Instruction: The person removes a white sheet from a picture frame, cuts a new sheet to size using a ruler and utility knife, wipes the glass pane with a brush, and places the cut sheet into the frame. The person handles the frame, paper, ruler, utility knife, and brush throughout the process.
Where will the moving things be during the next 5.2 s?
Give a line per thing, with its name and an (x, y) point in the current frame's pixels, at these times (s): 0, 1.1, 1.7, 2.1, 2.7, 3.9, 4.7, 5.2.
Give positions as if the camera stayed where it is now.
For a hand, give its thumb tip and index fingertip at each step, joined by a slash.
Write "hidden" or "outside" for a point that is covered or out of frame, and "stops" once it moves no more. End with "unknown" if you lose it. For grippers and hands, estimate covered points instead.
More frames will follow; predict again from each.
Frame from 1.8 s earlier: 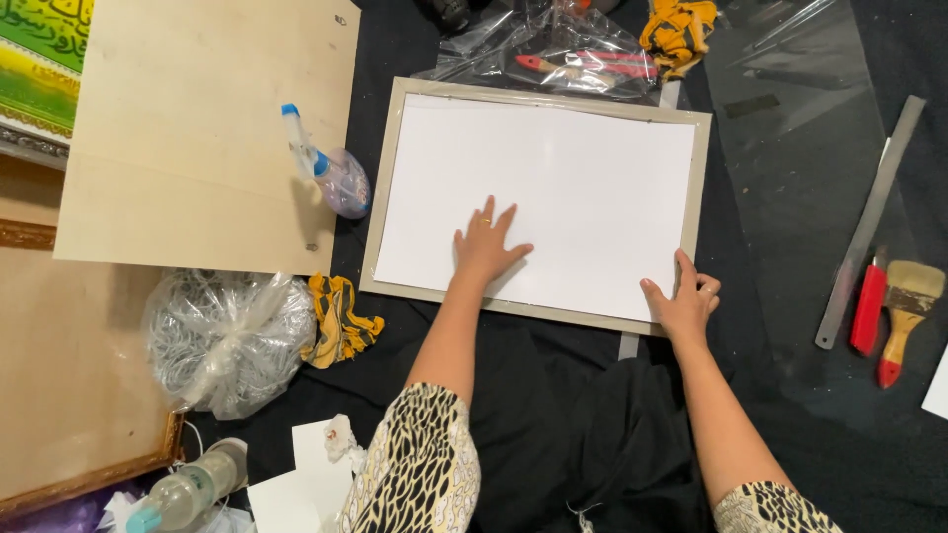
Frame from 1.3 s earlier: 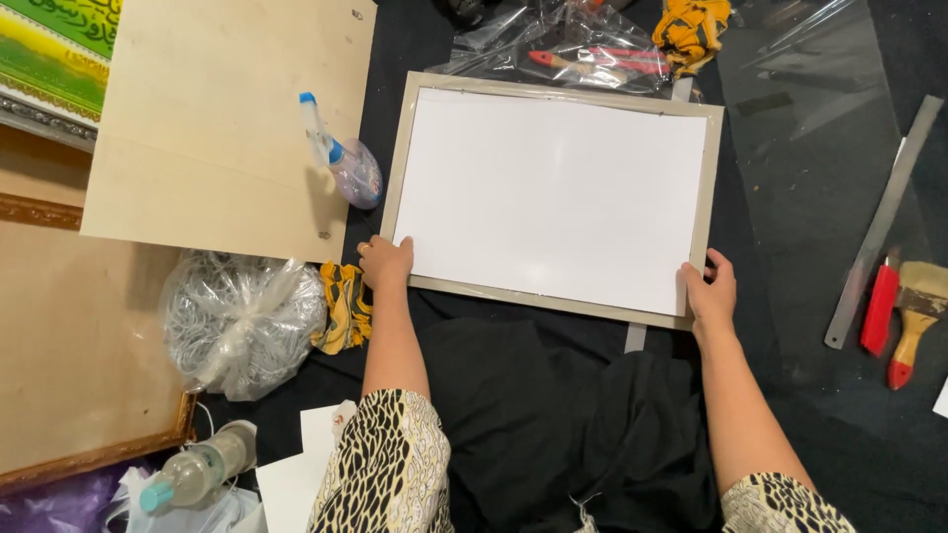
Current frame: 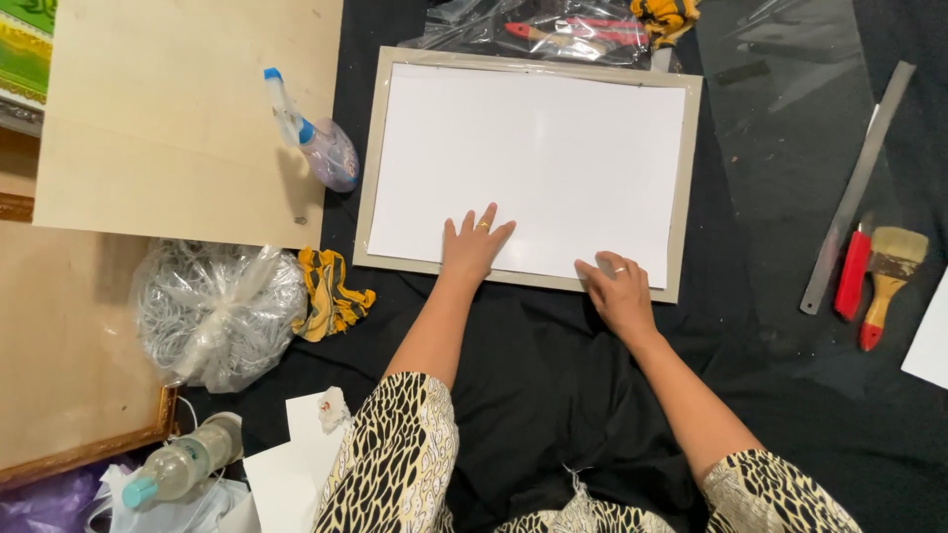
white paper sheet: (526, 173) (529, 178) (529, 176) (530, 176) (537, 178) (558, 190) (644, 241) (683, 283)
left hand: (478, 271)/(509, 226) (466, 246)/(431, 277) (435, 250)/(431, 261) (432, 249)/(426, 263) (434, 242)/(428, 262) (419, 221)/(420, 187) (587, 308)/(581, 283) (457, 234)/(511, 250)
right hand: (590, 283)/(578, 266) (668, 260)/(677, 255) (665, 249)/(670, 247) (664, 244)/(663, 248) (678, 237)/(675, 242) (730, 261)/(733, 236) (771, 249)/(813, 232) (868, 252)/(900, 204)

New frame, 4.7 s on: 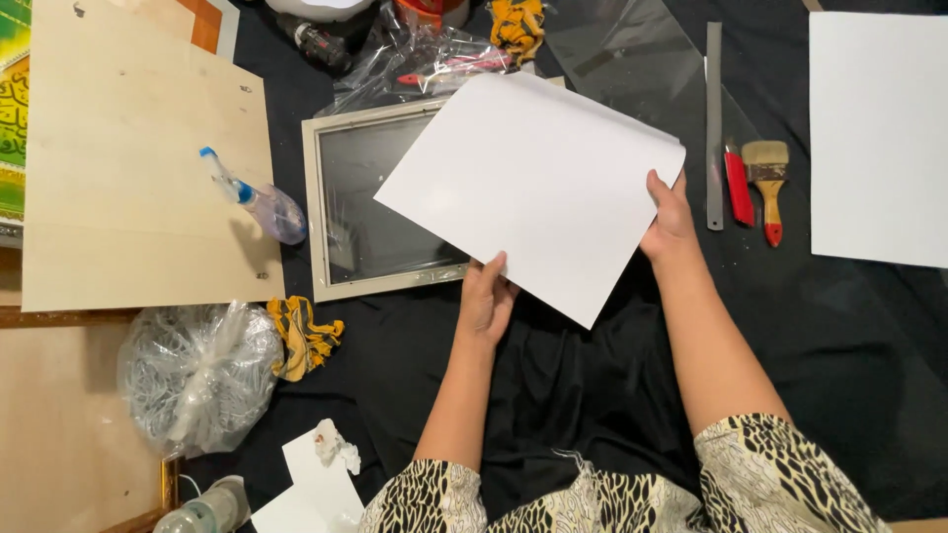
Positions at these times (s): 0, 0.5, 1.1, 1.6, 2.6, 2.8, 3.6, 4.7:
white paper sheet: (541, 190) (582, 213) (610, 190) (603, 169) (608, 147) (599, 150) (591, 143) (588, 135)
white paper sheet: (880, 141) (880, 141) (880, 141) (913, 129) (916, 119) (902, 122) (910, 133) (910, 133)
left hand: (503, 248)/(495, 232) (382, 220)/(439, 231) (549, 154)/(535, 125) (556, 145)/(541, 138) (554, 121)/(538, 110) (543, 132)/(527, 127) (540, 138)/(510, 133) (666, 152)/(663, 98)
right hand: (648, 170)/(677, 149) (696, 136)/(706, 96) (734, 157)/(734, 153) (854, 246)/(867, 268) (877, 207)/(869, 209) (860, 210)/(857, 211) (689, 196)/(708, 188) (744, 192)/(766, 173)

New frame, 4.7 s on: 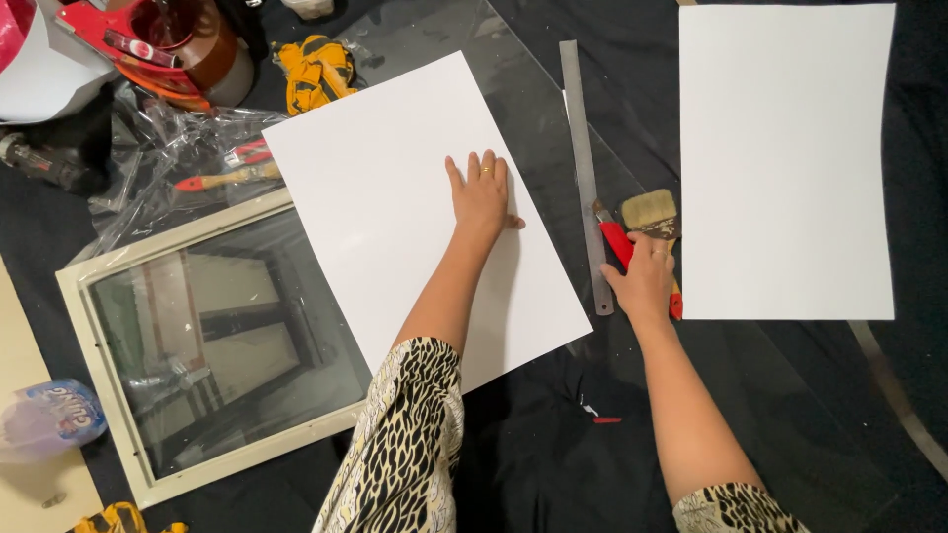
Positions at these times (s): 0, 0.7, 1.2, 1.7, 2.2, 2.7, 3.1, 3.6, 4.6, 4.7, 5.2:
white paper sheet: (422, 222) (427, 222) (430, 233) (436, 235) (432, 242) (430, 249) stops
metal ruler: (585, 178) (581, 174) (571, 164) (567, 160) (554, 134) (500, 151) stops
red utility knife: (618, 241) (600, 257) (594, 248) (596, 252) (588, 241) (548, 252) (539, 265) (542, 267) (545, 266) (545, 267) (550, 279)
left hand: (517, 227)/(502, 161) (519, 229)/(504, 162) (496, 166)/(489, 138) (497, 192)/(491, 131) (486, 165)/(480, 125) (485, 144)/(472, 95) (494, 161)/(476, 93) (495, 162)/(476, 93) (496, 154)/(474, 88) stops
right hand: (611, 265)/(631, 240) (588, 264)/(612, 255) (572, 249)/(595, 245) (581, 258)/(602, 251) (564, 233)/(581, 228) (528, 252)/(543, 230) (528, 262)/(537, 234) (534, 263)/(542, 236) (535, 262)/(542, 234) (535, 262)/(542, 234) (538, 274)/(548, 253)

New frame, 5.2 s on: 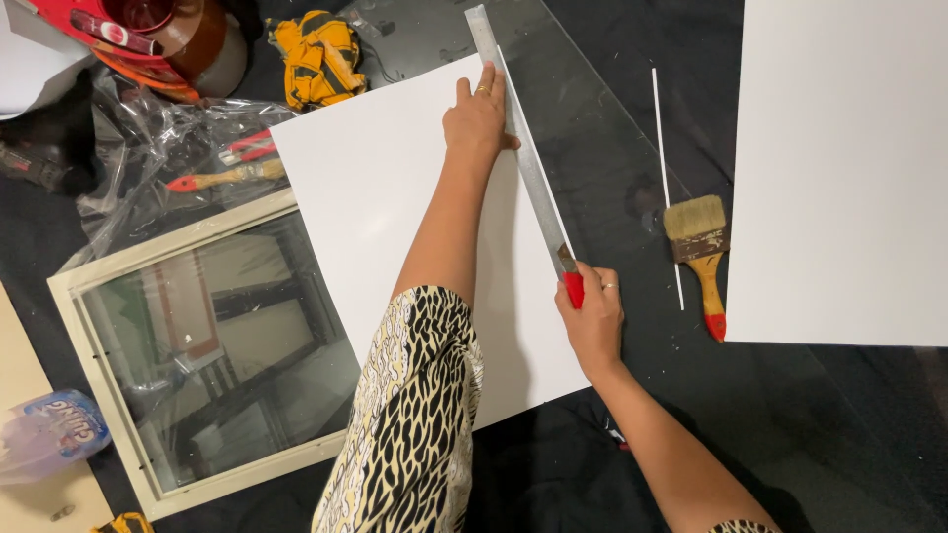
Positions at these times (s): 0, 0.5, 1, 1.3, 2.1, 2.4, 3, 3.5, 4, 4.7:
white paper sheet: (437, 249) (435, 247) (434, 248) (436, 247) (437, 248) (438, 248) (440, 249) (450, 252) (458, 251) (449, 243)
metal ruler: (524, 151) (526, 154) (525, 155) (528, 153) (526, 152) (527, 151) (528, 155) (534, 161) stops
red utility knife: (573, 287) (576, 293) (574, 292) (576, 291) (575, 292) (575, 292) (576, 291) (619, 207) (531, 55) (515, 75)
right hand: (563, 287)/(574, 265) (569, 290)/(580, 270) (568, 291)/(581, 271) (569, 291)/(580, 270) (567, 291)/(579, 270) (567, 290)/(580, 270) (567, 290)/(580, 269) (610, 185)/(600, 177) (532, 75)/(541, 57) (521, 108)/(519, 49)

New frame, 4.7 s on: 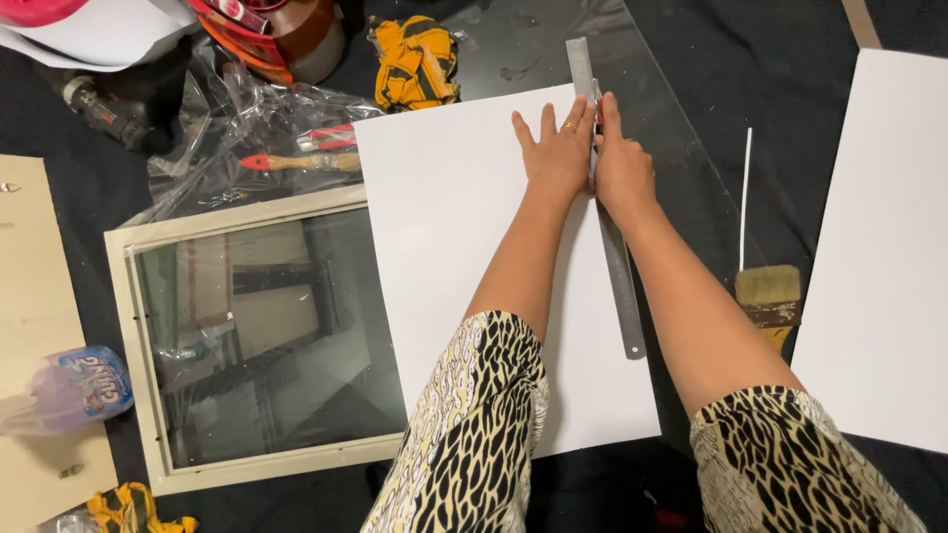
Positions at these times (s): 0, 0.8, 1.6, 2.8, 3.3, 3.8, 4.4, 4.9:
metal ruler: (607, 215) (606, 199) (605, 197) (606, 193) stops
red utility knife: (600, 121) (617, 193) (619, 199) (634, 285) (633, 281) (633, 285) (646, 354) (654, 378)
left hand: (586, 177)/(590, 105) (599, 195)/(592, 106) (604, 236)/(598, 168) (605, 249)/(599, 167) (608, 250)/(609, 222) (612, 293)/(612, 221) stops
right hand: (599, 155)/(609, 97) (621, 224)/(625, 175) (615, 222)/(624, 183) (633, 310)/(642, 271) (631, 305)/(640, 267) (628, 309)/(637, 271) (644, 373)/(652, 332) (656, 403)/(662, 361)

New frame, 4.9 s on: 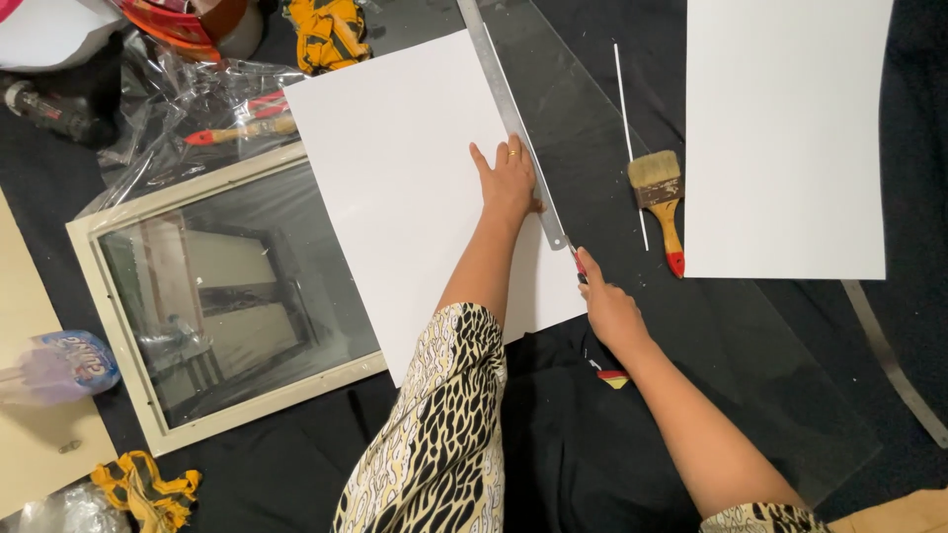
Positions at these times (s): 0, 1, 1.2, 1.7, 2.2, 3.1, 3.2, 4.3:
white paper sheet: (432, 195) (436, 200) (438, 198) (437, 197) (441, 208) (408, 136) (406, 135) (400, 134)
metal ruler: (512, 114) (511, 121) (511, 120) (514, 122) (516, 122) (515, 163) (519, 163) (525, 164)
red utility knife: (579, 266) (576, 146) (600, 174) (562, 215) (577, 209) (584, 247) (584, 248) (572, 255)
left hand: (541, 209)/(524, 143) (543, 214)/(524, 148) (543, 212)/(523, 146) (541, 203)/(520, 136) (357, 218)/(319, 219) (351, 149)/(305, 134) (404, 144)/(373, 120) (537, 188)/(525, 146)
right hand: (583, 286)/(584, 252) (552, 184)/(584, 142) (590, 196)/(609, 171) (546, 239)/(571, 224) (565, 228)/(574, 221) (567, 267)/(570, 261) (567, 269)/(570, 263) (572, 283)/(595, 270)

